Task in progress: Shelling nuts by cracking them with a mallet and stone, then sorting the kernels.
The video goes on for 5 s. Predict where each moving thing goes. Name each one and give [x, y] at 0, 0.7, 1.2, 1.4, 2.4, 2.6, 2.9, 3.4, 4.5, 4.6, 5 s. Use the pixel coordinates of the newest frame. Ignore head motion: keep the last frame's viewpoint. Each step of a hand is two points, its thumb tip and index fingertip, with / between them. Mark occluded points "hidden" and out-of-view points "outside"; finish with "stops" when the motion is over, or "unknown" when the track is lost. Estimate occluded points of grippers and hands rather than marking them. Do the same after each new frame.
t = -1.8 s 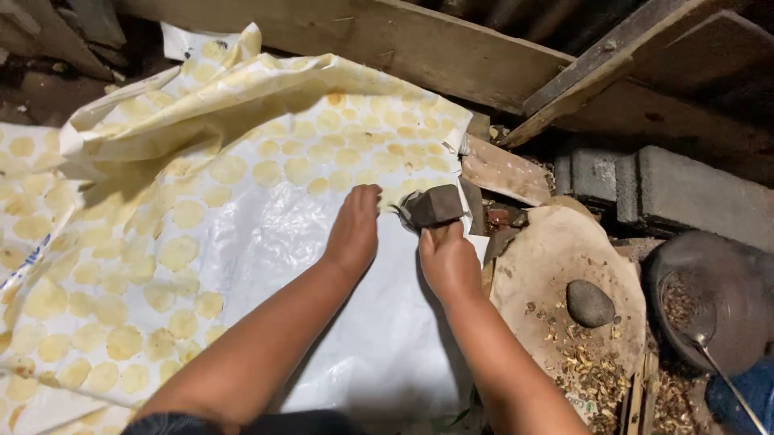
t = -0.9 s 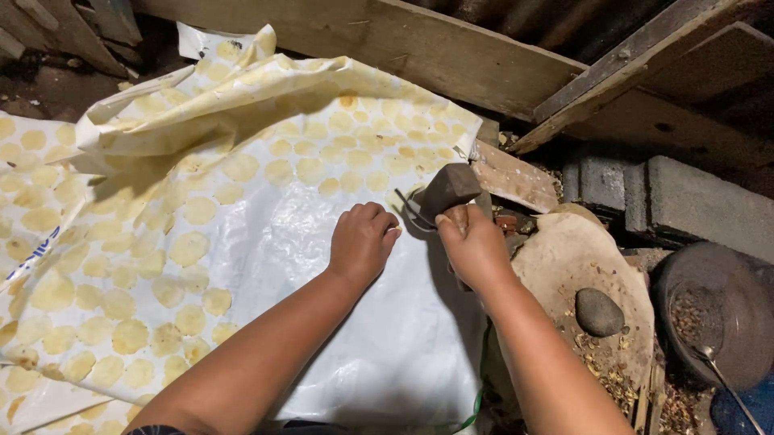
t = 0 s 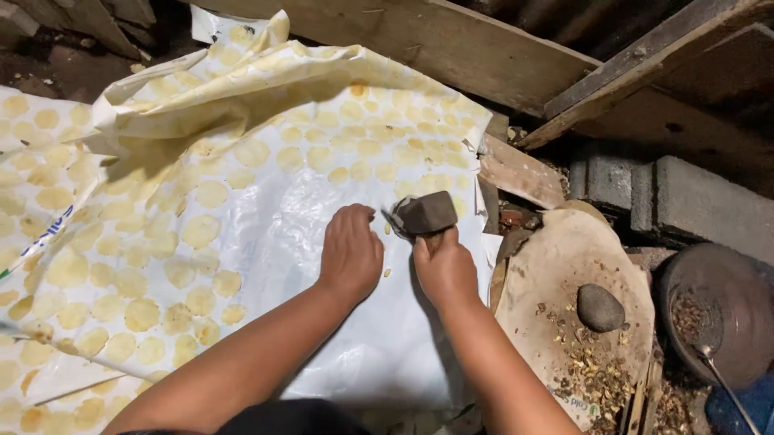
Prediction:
iron mallet with wooden handle: [428, 221] [563, 139] [502, 192] [498, 199] [416, 198] [416, 198] [411, 198] [437, 192] [404, 204] [409, 193] [402, 209]
few pale nut kernels: hidden hidden hidden hidden hidden [361, 260] hidden hidden [336, 208] [349, 206] hidden
left hand: [379, 234]/[375, 213] [437, 301]/[444, 258] [445, 296]/[436, 290] [437, 270]/[435, 261] [392, 242]/[376, 269] [364, 234]/[381, 242] [362, 225]/[374, 228] [345, 215]/[350, 206] [338, 209]/[338, 205] [350, 208]/[347, 204] [355, 225]/[348, 209]
right hand: [423, 243]/[446, 248] [532, 171]/[546, 181] [473, 223]/[496, 236] [471, 229]/[494, 239] [469, 289]/[476, 280] [464, 288]/[467, 284] [409, 218]/[437, 210] [423, 213]/[441, 224] [396, 223]/[420, 222] [398, 215]/[419, 225] [402, 232]/[424, 236]

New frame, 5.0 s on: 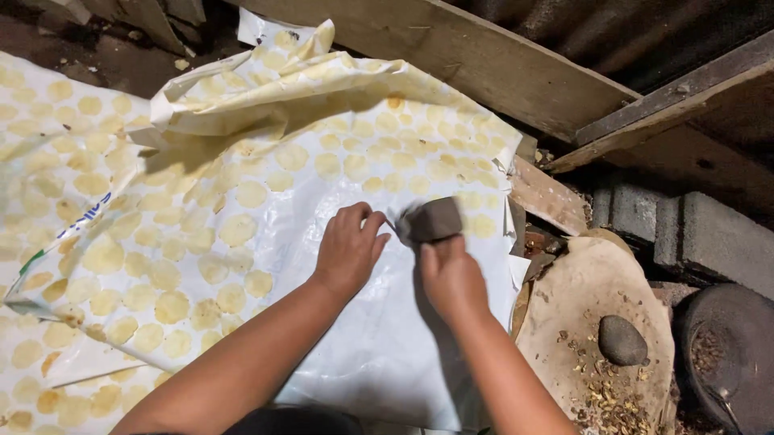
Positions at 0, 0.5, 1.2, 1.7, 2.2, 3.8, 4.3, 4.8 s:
iron mallet with wooden handle: [435, 227] [489, 183] [439, 180] [523, 151] [431, 174] [386, 210] stops
handful of brown roasted nuts: hidden hidden hidden hidden hidden [740, 364] [696, 332] [743, 356]
left hand: [386, 239]/[381, 223] [397, 210]/[401, 186] [363, 229]/[372, 220] [391, 212]/[389, 178] [356, 239]/[365, 222] unknown
right hand: [436, 251]/[456, 255] [466, 207]/[482, 228] [424, 210]/[444, 215] [482, 179]/[474, 205] [423, 200]/[446, 198] [735, 373]/[750, 375] [689, 319]/[694, 322] [748, 342]/[739, 339]

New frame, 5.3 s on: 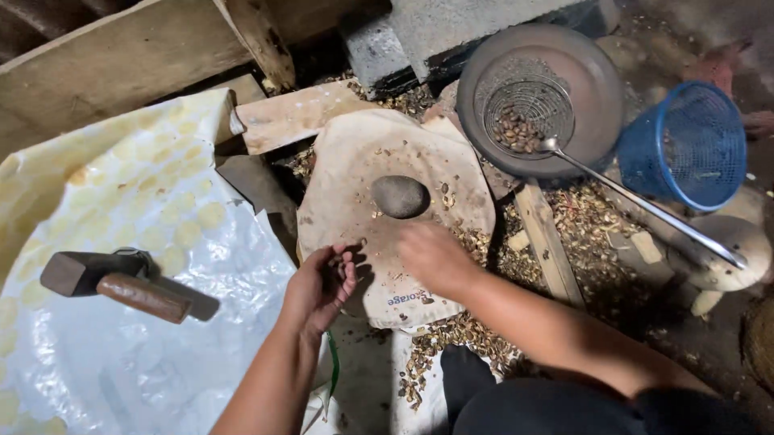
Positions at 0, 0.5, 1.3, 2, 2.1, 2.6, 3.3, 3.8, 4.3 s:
round grey stone: [399, 196] [397, 189] [420, 238] [404, 224] [408, 229] [378, 228] [360, 231] [379, 224] [375, 218]
handful of brown roasted nuts: [342, 262] [377, 221] hidden hidden hidden hidden hidden hidden hidden
left hand: [329, 245]/[342, 243] [382, 238]/[388, 226] [371, 235]/[367, 226] [359, 241]/[355, 224] [359, 236]/[356, 227] [356, 244]/[347, 225] [350, 247]/[339, 227] [354, 234]/[348, 227] [340, 239]/[335, 222]
right hand: [404, 252]/[397, 247] [393, 213]/[381, 179] [405, 239]/[417, 214] [394, 232]/[402, 202] [398, 234]/[410, 206] [377, 239]/[375, 212] [362, 243]/[357, 212] [373, 238]/[376, 212] [369, 228]/[380, 203]

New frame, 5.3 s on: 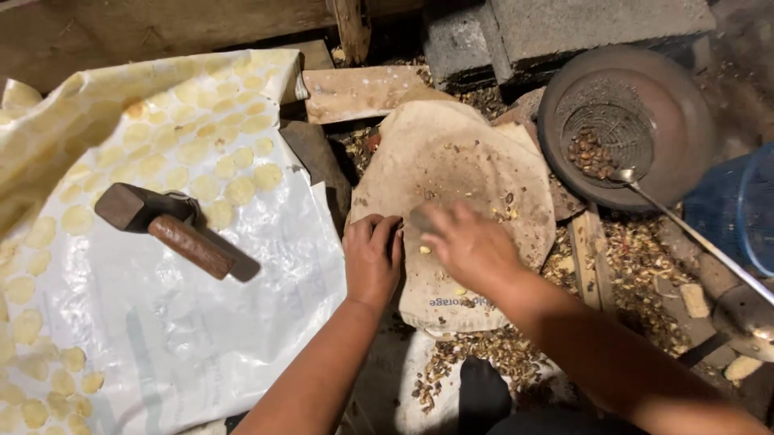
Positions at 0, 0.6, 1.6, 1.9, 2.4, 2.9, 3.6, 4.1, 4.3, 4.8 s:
round grey stone: [432, 220] [413, 227] [451, 212] [424, 214] [427, 214] [418, 204] [409, 205] [463, 204] [474, 218] [447, 200]
left hand: [400, 229]/[397, 215] [404, 242]/[390, 218] [415, 220]/[404, 215] [400, 220]/[398, 210] [400, 220]/[393, 217] [382, 232]/[386, 218] [391, 226]/[379, 207] [419, 247]/[409, 241] [426, 236]/[417, 231] [422, 222]/[415, 214]
right hand: [428, 234]/[425, 204] [410, 238]/[408, 210] [448, 227]/[453, 197] [426, 228]/[419, 197] [425, 232]/[425, 207] [414, 219]/[414, 189] [403, 218]/[404, 187] [458, 218]/[461, 184] [470, 225]/[477, 193] [447, 217]/[446, 188]

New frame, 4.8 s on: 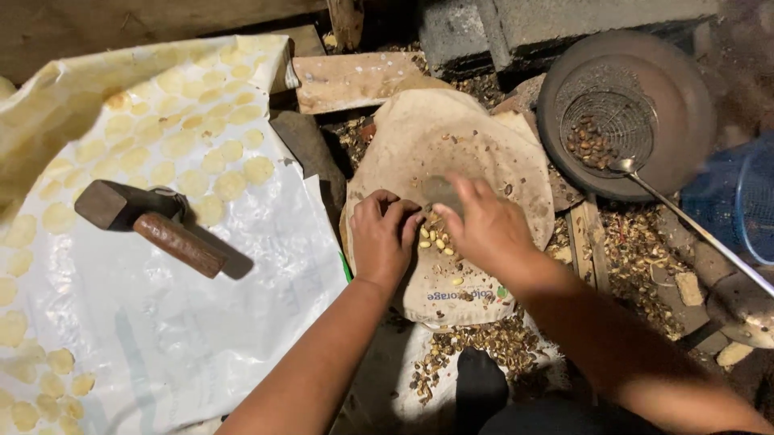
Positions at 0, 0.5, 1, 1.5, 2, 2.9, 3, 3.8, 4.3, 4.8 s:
round grey stone: [444, 196] [443, 210] [503, 196] stops
left hand: [419, 218]/[412, 210] [396, 229]/[398, 220] [419, 378]/[416, 373] [438, 356]/[437, 352] [429, 373]/[420, 362] [424, 309]/[415, 327] [405, 260]/[402, 271] [408, 237]/[412, 237] [411, 233]/[422, 221] [433, 252]/[433, 245]
right hand: [444, 213]/[443, 184] [445, 223]/[434, 195] [542, 262]/[538, 242] [530, 298]/[524, 293] [462, 269]/[461, 266] [462, 247]/[464, 240] [468, 244]/[470, 240] [479, 245]/[479, 243] [456, 249]/[461, 245] [448, 239]/[443, 234]

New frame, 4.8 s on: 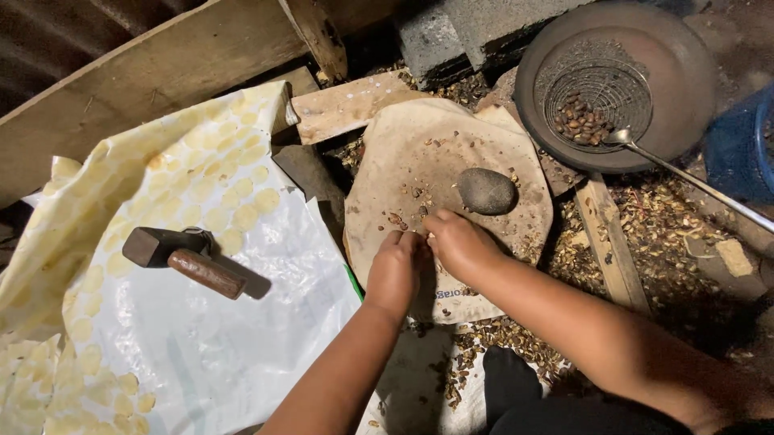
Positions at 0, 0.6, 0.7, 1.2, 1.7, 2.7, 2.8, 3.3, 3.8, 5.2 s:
iron mallet with wooden handle: [177, 257] [177, 257] [177, 257] [177, 257] [153, 248] [130, 256] [121, 255] [57, 277] [124, 257] [118, 285]
handful of pale shelled kernels: [407, 249] [385, 264] [397, 263] hidden hidden hidden hidden hidden hidden hidden
left hand: [422, 254]/[421, 248] [369, 246]/[391, 237] [376, 249]/[398, 238] [139, 276]/[164, 249] [119, 316]/[133, 315] [124, 305]/[119, 298] [126, 303]/[117, 302] [149, 298]/[137, 292] [127, 313]/[125, 306] [121, 331]/[119, 322]
right hand: [434, 240]/[428, 236] [420, 251]/[417, 244] [409, 267]/[402, 254] [348, 296]/[340, 256] [153, 265]/[181, 245] [137, 278]/[171, 259] [128, 278]/[158, 260] [62, 300]/[86, 297] [131, 279]/[159, 259] [124, 298]/[148, 275]

